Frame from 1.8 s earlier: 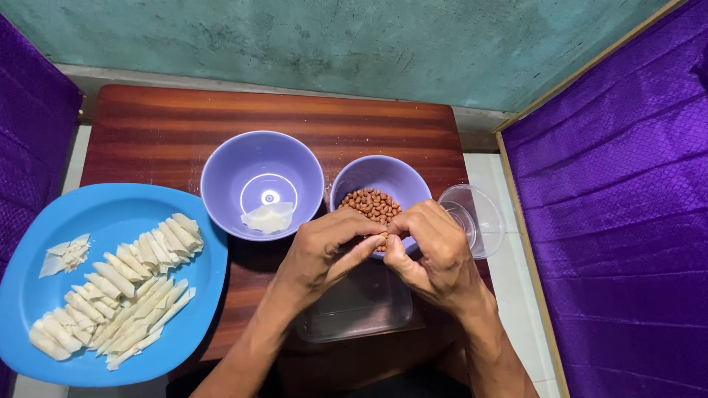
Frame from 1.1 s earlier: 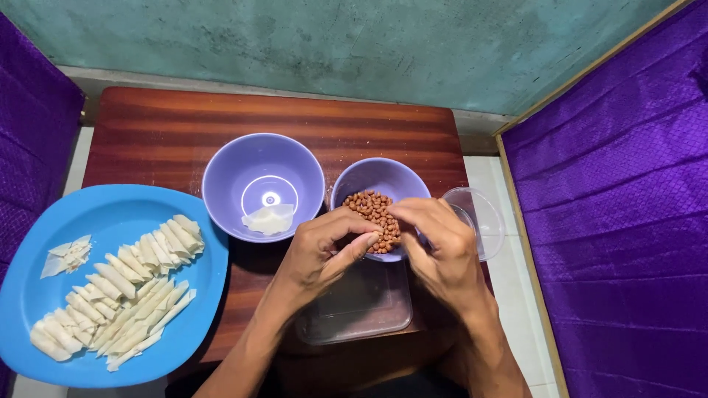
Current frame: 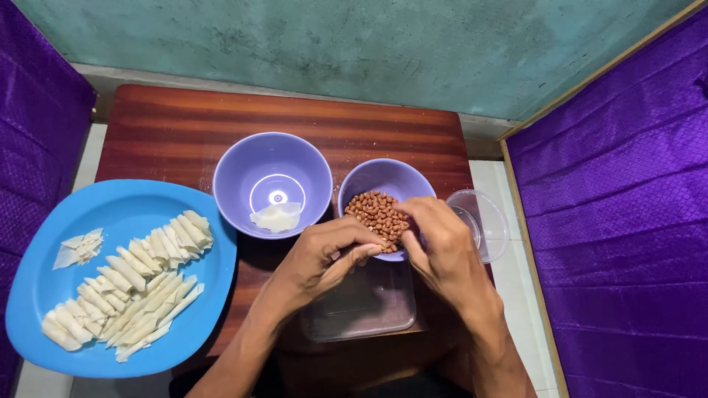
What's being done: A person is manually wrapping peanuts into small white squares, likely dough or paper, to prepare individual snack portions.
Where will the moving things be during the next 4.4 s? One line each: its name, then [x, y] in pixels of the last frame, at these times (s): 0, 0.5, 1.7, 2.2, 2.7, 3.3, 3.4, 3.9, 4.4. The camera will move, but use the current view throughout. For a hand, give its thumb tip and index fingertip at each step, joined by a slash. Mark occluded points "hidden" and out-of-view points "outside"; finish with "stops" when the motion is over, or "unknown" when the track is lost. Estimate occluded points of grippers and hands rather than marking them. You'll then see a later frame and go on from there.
single peanut: [385, 247] [385, 248] [377, 226] hidden hidden hidden hidden hidden hidden
left hand: [376, 246]/[387, 250] [378, 257]/[384, 246] [373, 230]/[378, 229] [345, 246]/[351, 246] [331, 276]/[325, 307] [337, 281]/[329, 304] [344, 287]/[342, 282] [336, 298]/[347, 292] [337, 296]/[345, 289]
right hand: [406, 226]/[396, 209] [389, 259]/[392, 250] [380, 232]/[376, 225] [392, 248]/[388, 228] [379, 275]/[382, 262] [345, 306]/[343, 288] [341, 315]/[338, 291] [343, 305]/[344, 301] [342, 298]/[339, 297]

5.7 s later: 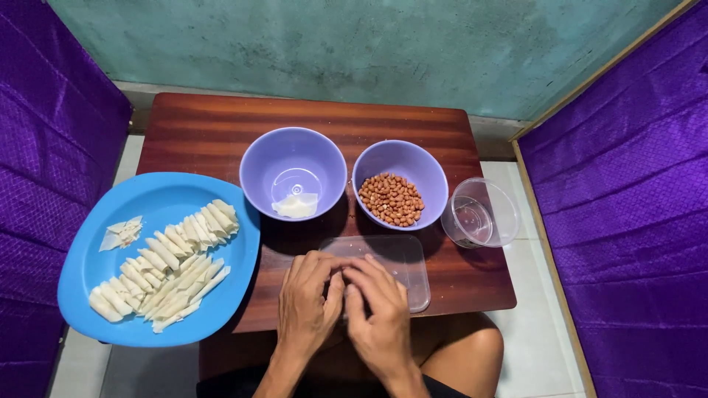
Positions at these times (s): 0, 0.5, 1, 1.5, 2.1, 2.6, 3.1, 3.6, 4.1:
small white wrapper square: [295, 206] [295, 206] [300, 205] [303, 203] [341, 252] [367, 264] [371, 276] [372, 271] [371, 280]
clear rectangular plastic lid: [374, 275] [374, 275] [374, 275] [374, 275] [384, 289] stops
left hand: [339, 280]/[347, 262] [278, 193]/[289, 176] [280, 194]/[289, 200] [298, 199]/[285, 203] [328, 252]/[337, 249] [371, 270]/[374, 267] [370, 271]/[372, 270] [356, 255]/[372, 241] [370, 271]/[371, 275]
right hand: [348, 292]/[343, 270] [314, 230]/[305, 204] [313, 235]/[306, 227] [313, 233]/[306, 225] [381, 232]/[352, 222] [378, 269]/[377, 263] [381, 277]/[380, 263] [394, 286]/[383, 270] [383, 281]/[385, 263]

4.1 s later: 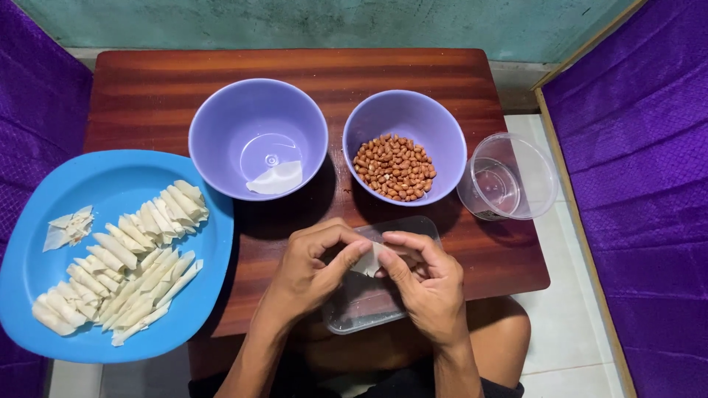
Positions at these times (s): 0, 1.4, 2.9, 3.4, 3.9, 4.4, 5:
clear rectangular plastic lid: [383, 275] [383, 275] [353, 277] [362, 269] stops
left hand: [365, 251]/[367, 255] [376, 261]/[367, 261] [360, 248]/[357, 264] [362, 251]/[352, 264] [365, 252]/[359, 263] stops
right hand: [382, 261]/[384, 238] [390, 256]/[386, 234] [382, 258]/[382, 226] [374, 266]/[383, 228] [371, 270]/[382, 229] [372, 267]/[379, 232] [378, 261]/[386, 232]

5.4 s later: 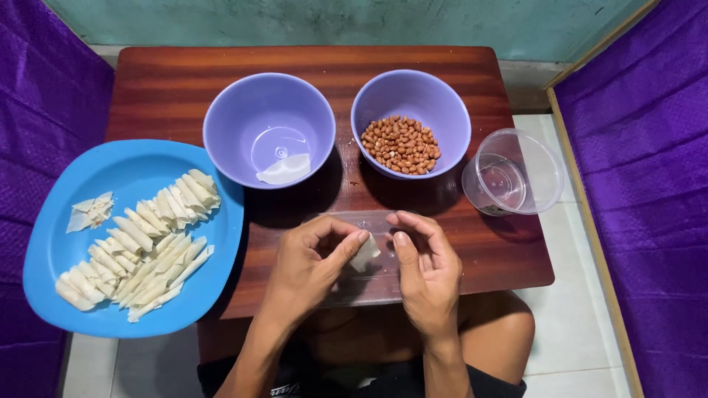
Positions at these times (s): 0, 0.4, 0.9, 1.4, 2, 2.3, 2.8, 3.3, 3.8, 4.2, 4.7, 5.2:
small white wrapper square: [364, 252] [361, 265] [355, 259] [342, 251] [362, 252] [364, 244] stops
purple bowl of peanuts: [410, 124] [410, 124] [410, 124] [410, 124] [410, 124] [410, 124] [404, 123] [406, 131] [405, 132] [407, 132] [408, 134] [396, 121]
left hand: [364, 241]/[363, 244] [340, 269]/[358, 248] [331, 265]/[340, 259] [342, 269]/[330, 264] [364, 263]/[352, 258] [353, 212]/[362, 188] [378, 183]/[382, 192] [380, 201]/[388, 202] [381, 204]/[389, 201] [382, 202]/[390, 202] [382, 201]/[389, 201] [383, 185]/[397, 173]
right hand: [396, 240]/[397, 216] [398, 240]/[397, 219] [395, 239]/[392, 220] [395, 240]/[393, 220] [395, 239]/[391, 218] [408, 218]/[405, 197] [444, 145]/[431, 127] [418, 167]/[415, 173] [401, 165]/[402, 162] [390, 170]/[399, 174] [390, 159]/[402, 167] [418, 223]/[416, 215]

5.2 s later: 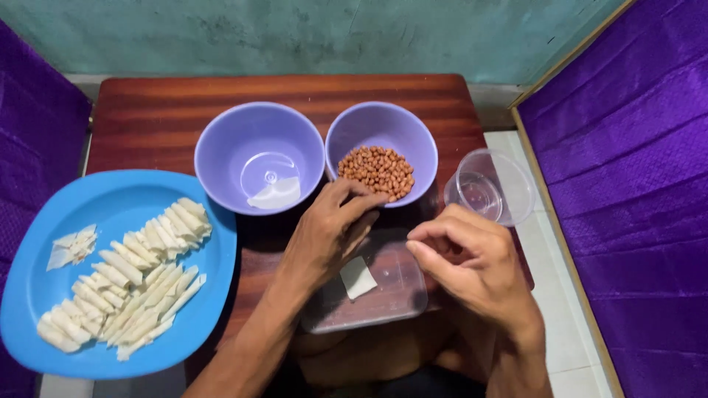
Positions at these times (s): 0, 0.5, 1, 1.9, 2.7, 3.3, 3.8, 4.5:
left hand: [374, 214]/[387, 202] [376, 218]/[387, 192] [347, 283]/[350, 274] [358, 295]/[356, 287] [356, 292]/[355, 281] [359, 294]/[356, 282] stops
right hand: [410, 252]/[407, 245] [342, 300]/[343, 292] [366, 277]/[361, 267] [368, 293]/[365, 281] [367, 298]/[361, 283] [367, 290]/[362, 280] stops

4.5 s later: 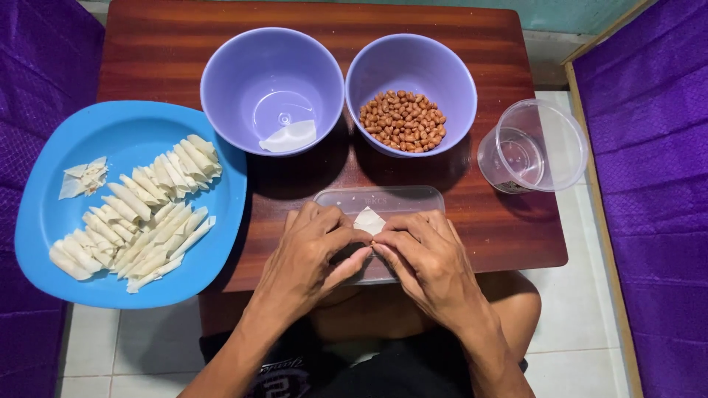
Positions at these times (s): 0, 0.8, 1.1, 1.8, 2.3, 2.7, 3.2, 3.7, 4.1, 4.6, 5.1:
small white wrapper square: [370, 224] [369, 226] [372, 226] [373, 222] [373, 222] [372, 219] [368, 220] [373, 220] [358, 228] [355, 233] [353, 234]
left hand: [367, 256]/[369, 241] [367, 251]/[363, 243] [359, 249]/[363, 233] [369, 245]/[369, 232] [368, 239]/[364, 219] [365, 235]/[365, 226] [354, 227]/[354, 210] [351, 230]/[352, 207] [355, 245]/[353, 223] [354, 246]/[355, 229] [357, 250]/[347, 240]
right hand: [379, 249]/[376, 238] [383, 263]/[370, 243] [377, 254]/[373, 239] [378, 242]/[373, 227] [377, 240]/[375, 225] [375, 236]/[375, 222] [375, 234]/[374, 220] [384, 231]/[383, 220] [371, 239]/[365, 237] [367, 239]/[358, 245] [365, 247]/[355, 240]

